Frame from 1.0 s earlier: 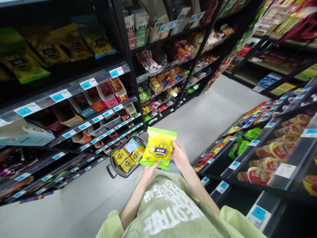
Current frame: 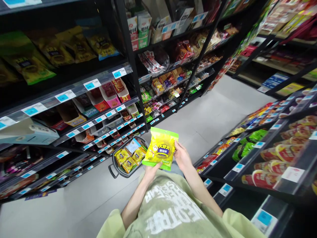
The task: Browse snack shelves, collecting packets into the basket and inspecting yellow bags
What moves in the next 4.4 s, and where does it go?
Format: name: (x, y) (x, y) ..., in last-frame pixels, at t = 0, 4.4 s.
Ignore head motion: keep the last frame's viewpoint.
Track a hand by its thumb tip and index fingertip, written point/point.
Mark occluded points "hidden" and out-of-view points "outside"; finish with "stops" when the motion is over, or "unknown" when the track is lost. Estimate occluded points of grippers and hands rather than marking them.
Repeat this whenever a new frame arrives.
yellow snack bag with green edges: (161, 149) (134, 130)
left hand: (162, 162)/(159, 155) (141, 134)/(136, 130)
right hand: (175, 141)/(171, 141) (149, 116)/(141, 120)

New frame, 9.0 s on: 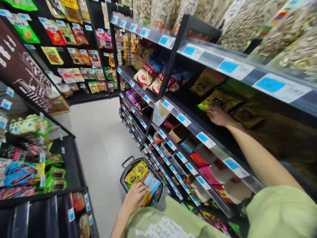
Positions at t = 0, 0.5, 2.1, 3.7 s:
yellow snack bag with orange-brown edges: (146, 197) (146, 197) (148, 184) hidden
left hand: (143, 193)/(149, 193) (138, 197)/(141, 198) (126, 222)/(126, 221) unknown
right hand: (208, 114)/(205, 110) (211, 156)/(207, 145) (152, 191)/(152, 191) unknown

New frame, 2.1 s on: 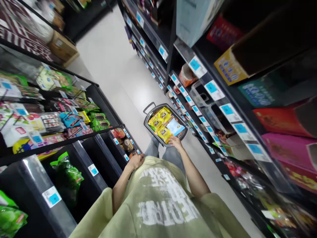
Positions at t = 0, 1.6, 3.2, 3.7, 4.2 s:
yellow snack bag with orange-brown edges: (165, 134) hidden (161, 166) (157, 163) (150, 162)

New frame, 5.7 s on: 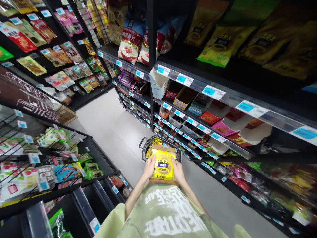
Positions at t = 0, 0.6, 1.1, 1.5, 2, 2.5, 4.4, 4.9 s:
yellow snack bag with orange-brown edges: (163, 165) (163, 165) (164, 165) (164, 165) (163, 165) (162, 165) (168, 151) (167, 154)
right hand: (171, 158)/(167, 160) (172, 157)/(167, 161) (173, 158)/(169, 163) (173, 157)/(169, 163) (172, 156)/(168, 159) (167, 160)/(166, 157) (181, 151)/(173, 145) (182, 150)/(170, 147)

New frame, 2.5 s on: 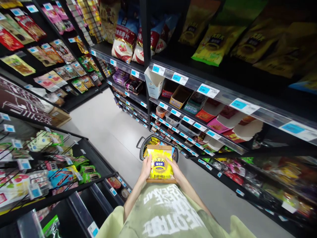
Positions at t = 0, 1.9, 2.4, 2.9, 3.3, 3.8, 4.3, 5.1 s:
yellow snack bag with orange-brown edges: (159, 165) (165, 151) (165, 153) (167, 154) (167, 153) (167, 156) stops
right hand: (164, 160)/(163, 156) (179, 150)/(170, 144) (179, 149)/(168, 146) (183, 149)/(171, 146) (180, 149)/(176, 147) stops

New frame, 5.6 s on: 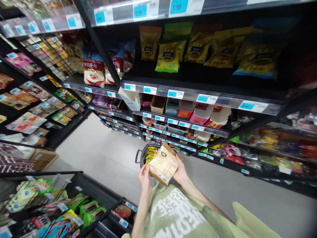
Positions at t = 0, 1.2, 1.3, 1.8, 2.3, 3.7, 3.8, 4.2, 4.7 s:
yellow snack bag with orange-brown edges: (164, 165) (166, 163) (166, 163) (163, 164) (156, 162) (165, 168) stops
left hand: (148, 164)/(147, 164) (153, 175)/(155, 162) (152, 174)/(155, 163) (156, 173)/(160, 164) (153, 168)/(150, 163) (151, 167)/(152, 165) stops
right hand: (174, 155)/(169, 155) (176, 156)/(172, 154) (176, 156)/(170, 154) (171, 155)/(168, 154) (167, 158)/(169, 157) (174, 156)/(168, 157) stops

